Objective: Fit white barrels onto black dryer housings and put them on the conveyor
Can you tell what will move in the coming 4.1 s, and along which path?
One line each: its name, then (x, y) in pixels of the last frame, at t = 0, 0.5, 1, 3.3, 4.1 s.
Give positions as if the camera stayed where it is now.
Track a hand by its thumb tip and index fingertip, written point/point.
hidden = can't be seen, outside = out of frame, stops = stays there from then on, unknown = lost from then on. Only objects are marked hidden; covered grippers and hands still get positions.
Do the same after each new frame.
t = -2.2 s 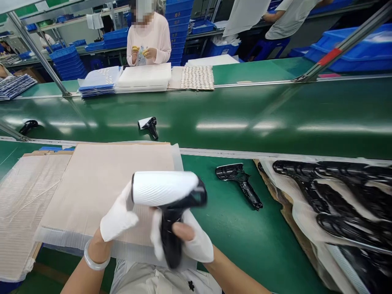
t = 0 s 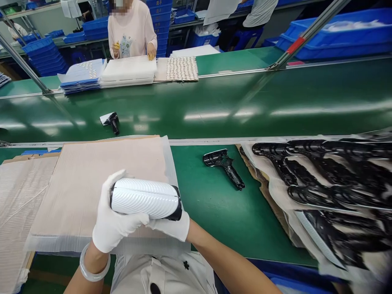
black dryer housing with white barrel: (147, 198) (149, 201) (150, 202) (133, 198) (149, 121)
left hand: (148, 213)/(124, 172) (152, 215)/(126, 172) (134, 197)/(127, 173) (116, 168)/(127, 174) (74, 194)/(66, 190)

